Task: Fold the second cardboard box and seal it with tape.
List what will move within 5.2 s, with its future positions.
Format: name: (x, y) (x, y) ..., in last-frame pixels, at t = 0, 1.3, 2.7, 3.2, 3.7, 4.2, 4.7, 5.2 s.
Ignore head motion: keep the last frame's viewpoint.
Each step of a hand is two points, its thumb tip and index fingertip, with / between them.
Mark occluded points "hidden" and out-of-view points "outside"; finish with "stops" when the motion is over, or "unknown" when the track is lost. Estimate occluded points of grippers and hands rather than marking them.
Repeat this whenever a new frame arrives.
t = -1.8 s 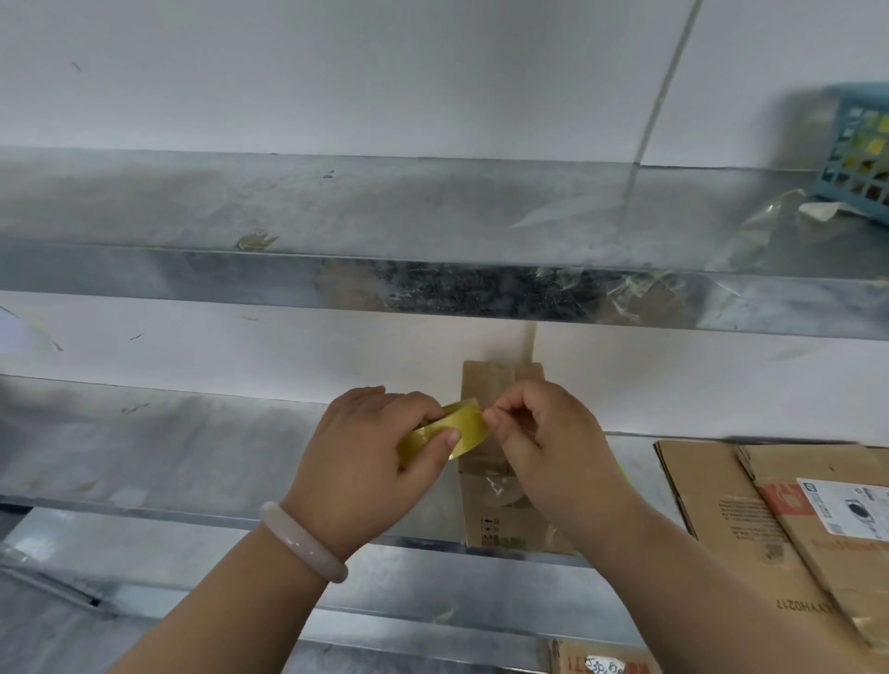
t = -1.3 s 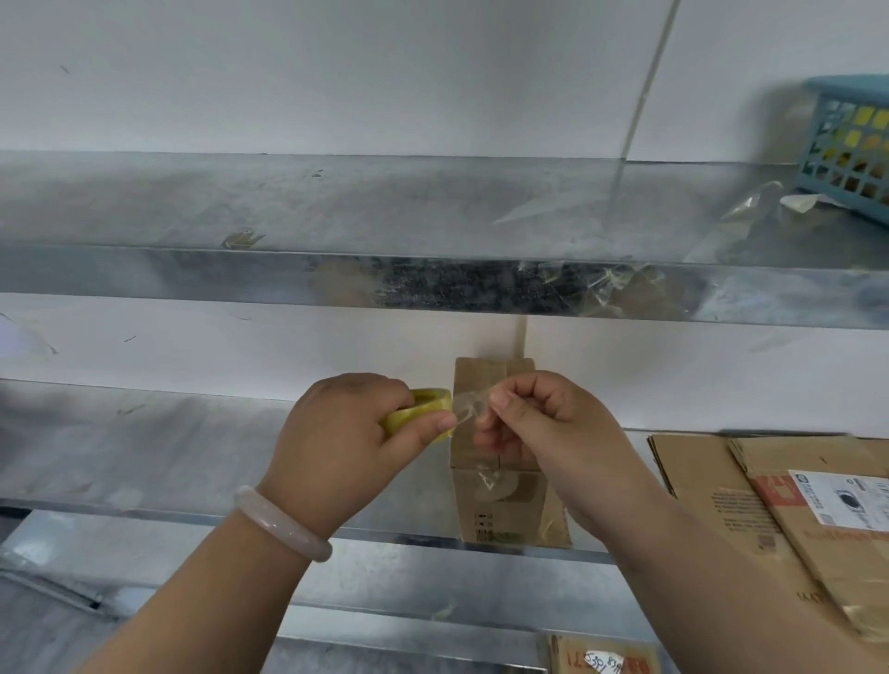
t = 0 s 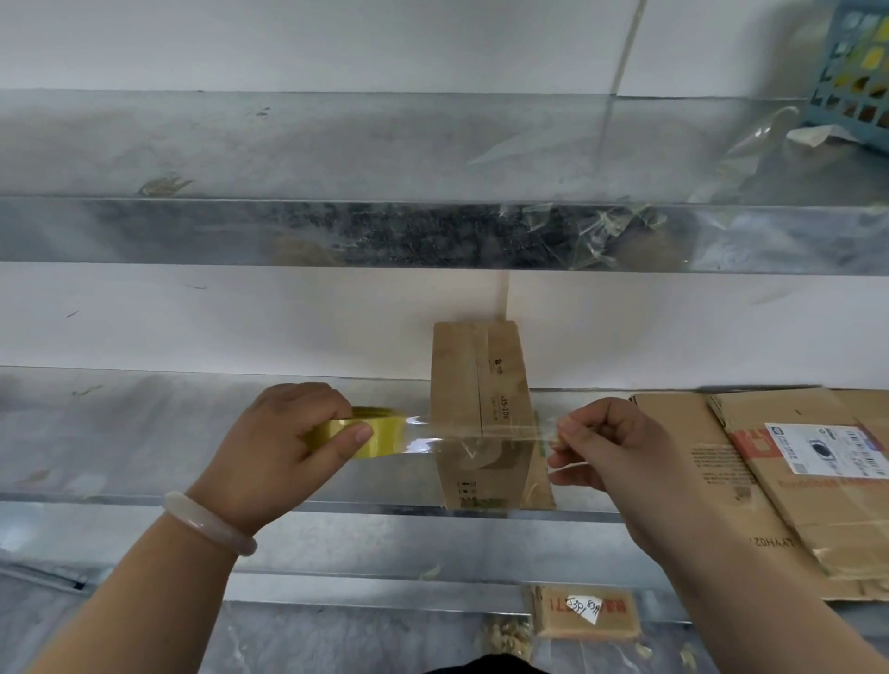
yellowish tape roll: (361, 432) (405, 422) (408, 423) (401, 417) (371, 409) (389, 417) (398, 439) (388, 435)
green utility knife: (594, 450) (594, 450) (594, 450) (594, 450) (594, 450) (594, 458) (594, 463) (409, 446)
left hand: (366, 421)/(345, 437) (417, 424)/(392, 433) (413, 419)/(392, 435) (410, 413)/(423, 400) (395, 422)/(411, 383) (429, 417)/(428, 428) (421, 439)/(426, 427) (413, 429)/(417, 422)
right hand: (559, 423)/(559, 432) (527, 424)/(506, 420) (451, 420)/(438, 386) (438, 412)/(440, 380) (445, 407)/(448, 378) (539, 389)/(546, 346) (609, 486)/(610, 495) (424, 500)/(415, 424)

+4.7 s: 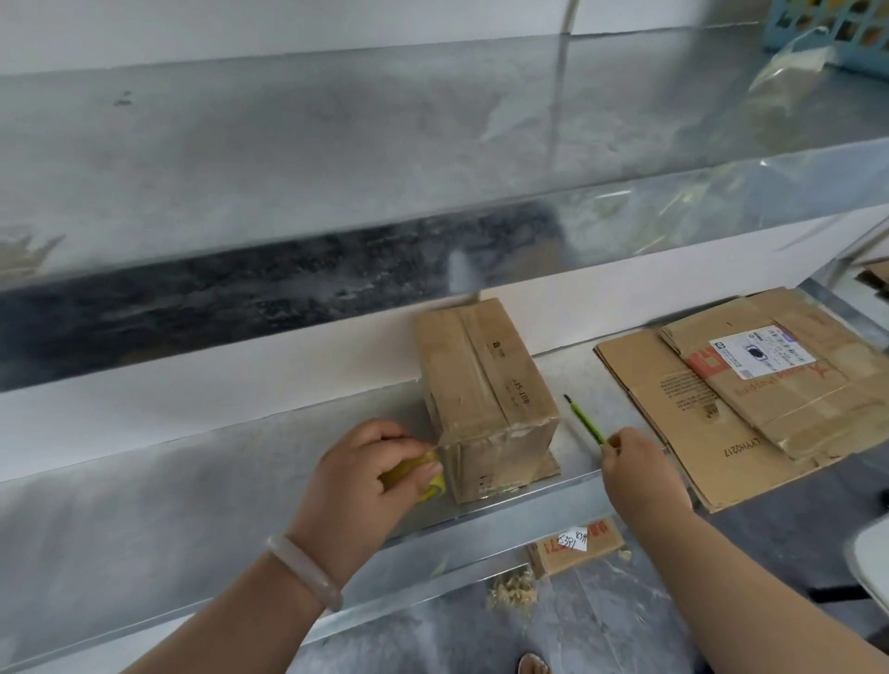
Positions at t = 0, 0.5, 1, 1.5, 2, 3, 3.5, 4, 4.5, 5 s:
yellowish tape roll: (413, 475) (404, 473) (402, 478) (402, 486) (340, 469) (321, 491) stops
small cardboard box: (489, 400) (489, 400) (489, 400) (489, 400) (489, 400) (492, 395) (486, 395) (484, 396) (482, 416) (517, 467)
green utility knife: (590, 425) (454, 491) (429, 466) (435, 462) (509, 512) (591, 419) stops
left hand: (436, 465)/(434, 449) (424, 457)/(424, 448) (423, 453)/(423, 451) (426, 459)/(425, 457) (361, 444)/(358, 448) (473, 394)/(450, 360) (448, 398)/(460, 372) (468, 395)/(466, 371) (466, 422)/(455, 393) (400, 408)/(440, 392)
right hand: (608, 442)/(610, 450) (478, 542)/(446, 462) (465, 518)/(446, 434) (479, 518)/(461, 436) (524, 556)/(513, 505) (536, 401)/(534, 344) (535, 381)/(515, 356) (521, 389)/(511, 354) (556, 406)/(513, 377) (610, 451)/(548, 316)

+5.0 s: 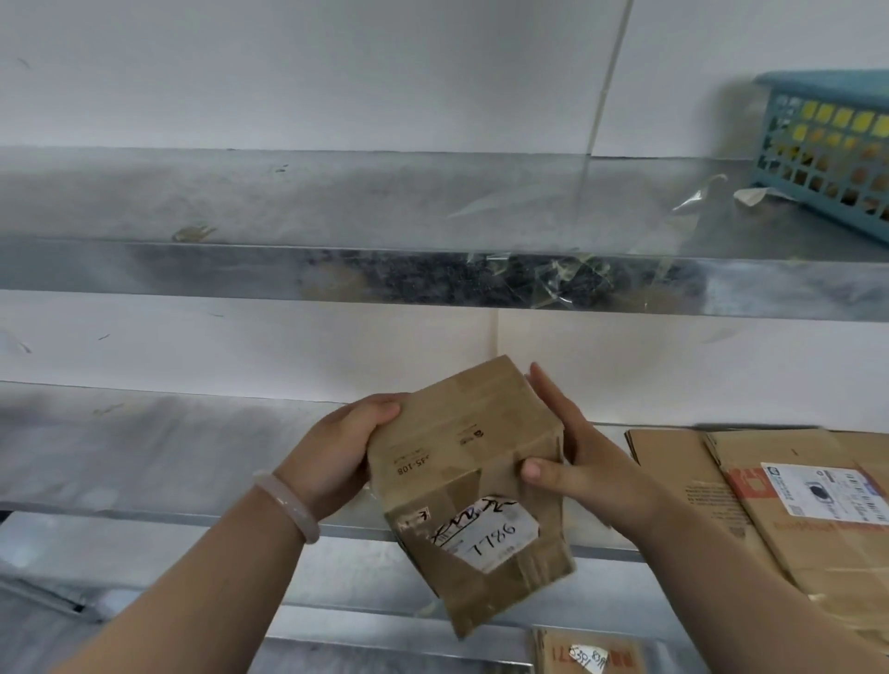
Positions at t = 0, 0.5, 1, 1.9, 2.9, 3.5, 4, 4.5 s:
yellowish tape roll: (332, 466) (332, 466) (334, 460) (394, 394) (429, 419) (397, 436) (385, 446) (378, 456)
small cardboard box: (472, 486) (466, 450) (458, 449) (467, 455) (467, 455) (467, 455) (467, 455) (456, 449)
left hand: (389, 401)/(422, 399) (429, 409)/(421, 375) (347, 461)/(353, 438) (403, 415)/(403, 407) (459, 431)/(430, 426) (423, 422)/(372, 444) (429, 439)/(373, 458) (412, 447)/(371, 469)
right hand: (519, 472)/(526, 364) (474, 483)/(563, 377) (456, 480)/(485, 406) (439, 408)/(436, 406) (528, 396)/(526, 395) (565, 415)/(562, 422) (544, 444)/(539, 448) (508, 448)/(512, 461)

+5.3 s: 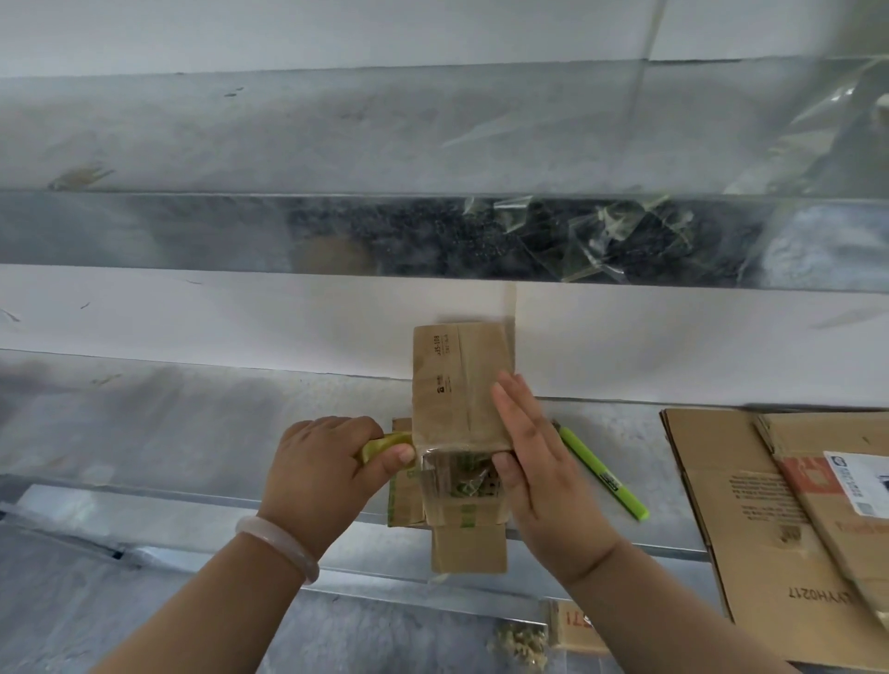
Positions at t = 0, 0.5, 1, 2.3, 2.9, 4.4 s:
yellowish tape roll: (382, 449) (381, 447) (381, 448) (362, 453) (376, 461) (365, 464)
green utility knife: (601, 471) (601, 471) (601, 471) (601, 471) (601, 471) (384, 472)
left hand: (409, 440)/(379, 458) (409, 439)/(376, 459) (408, 439)/(376, 456) (384, 463)/(386, 425) (406, 447)/(413, 454) (402, 455)/(400, 449)
right hand: (497, 442)/(489, 382) (448, 433)/(432, 382) (410, 454)/(414, 404) (425, 439)/(417, 399) (545, 408)/(537, 360) (413, 551)/(379, 473)

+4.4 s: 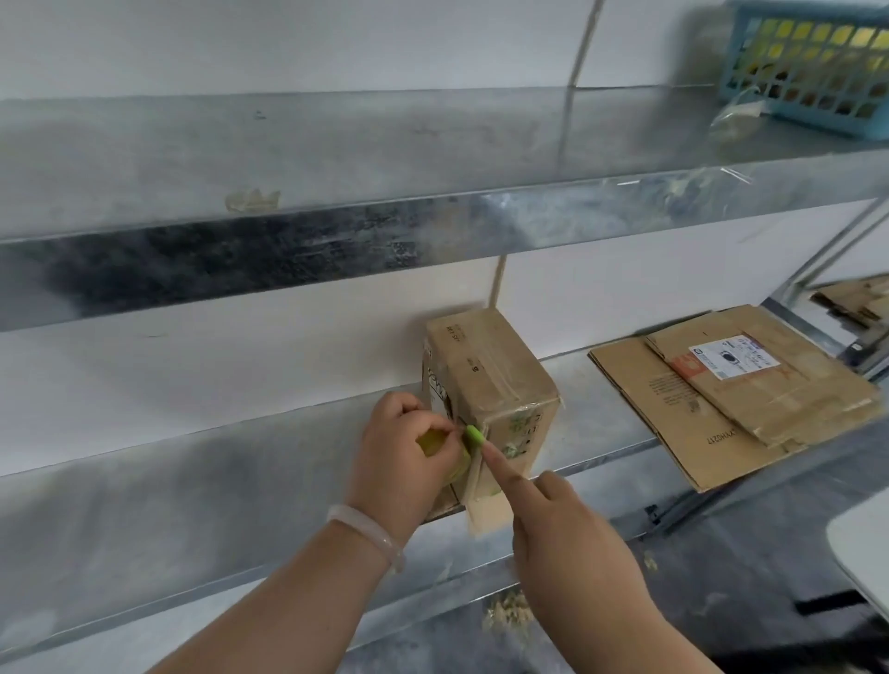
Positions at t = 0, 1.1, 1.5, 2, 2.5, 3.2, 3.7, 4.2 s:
yellowish tape roll: (440, 449) (425, 451) (374, 449) (369, 470) (368, 477) stops
small cardboard box: (489, 410) (489, 410) (489, 410) (489, 410) (520, 388) (505, 392) (514, 400) (551, 428)
green utility knife: (478, 441) (500, 441) (628, 407) (569, 393) (597, 393) (669, 392) stops
left hand: (460, 434)/(454, 430) (432, 422)/(429, 426) (388, 429)/(389, 431) (400, 466)/(393, 473) (494, 390)/(447, 357) (486, 380)/(436, 364) (498, 381)/(476, 364) (498, 334)/(467, 298)
right hand: (509, 503)/(492, 434) (527, 501)/(495, 423) (627, 448)/(618, 421) (581, 432)/(562, 407) (582, 364)/(556, 334) (554, 374)/(510, 371) (560, 363)/(529, 375) (583, 328)/(562, 351)

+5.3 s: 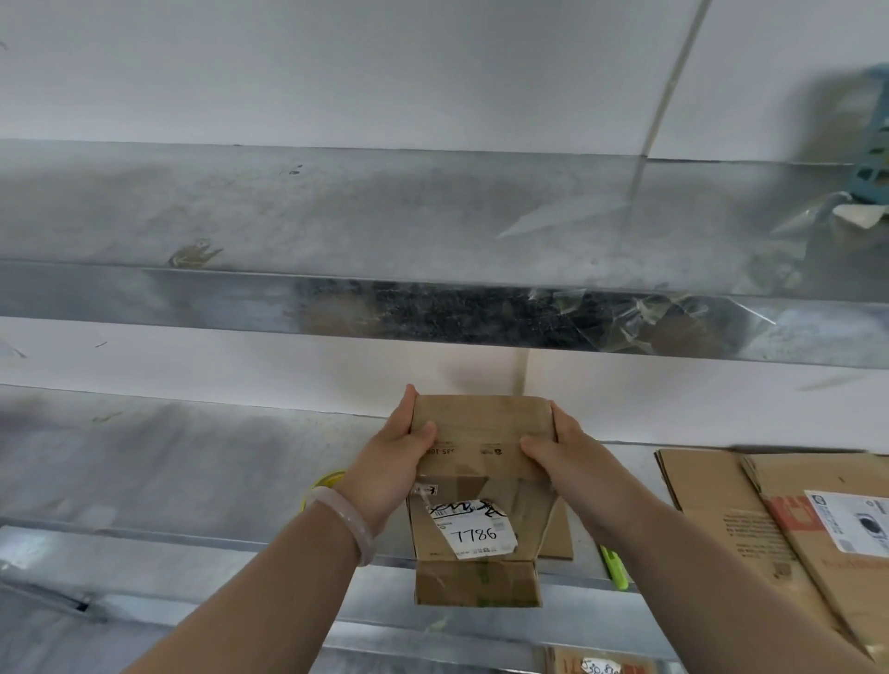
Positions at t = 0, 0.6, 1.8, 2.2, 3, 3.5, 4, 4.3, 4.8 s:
small cardboard box: (481, 493) (485, 493) (482, 496) (493, 519) (467, 479) (476, 474) (480, 475) (481, 470) (488, 458)
left hand: (432, 419)/(413, 383) (476, 418)/(470, 382) (431, 400)/(448, 428) (376, 447)/(419, 424) (414, 529)/(401, 455) (412, 434)/(422, 426) (451, 476)/(409, 414) (411, 427)/(414, 434) (359, 440)/(387, 441)
right hand: (518, 437)/(504, 414) (490, 419)/(513, 378) (526, 403)/(515, 439) (585, 436)/(545, 443) (536, 488)/(546, 455) (577, 442)/(550, 460) (542, 461)/(547, 492) (544, 462)/(562, 449) (592, 454)/(576, 456)

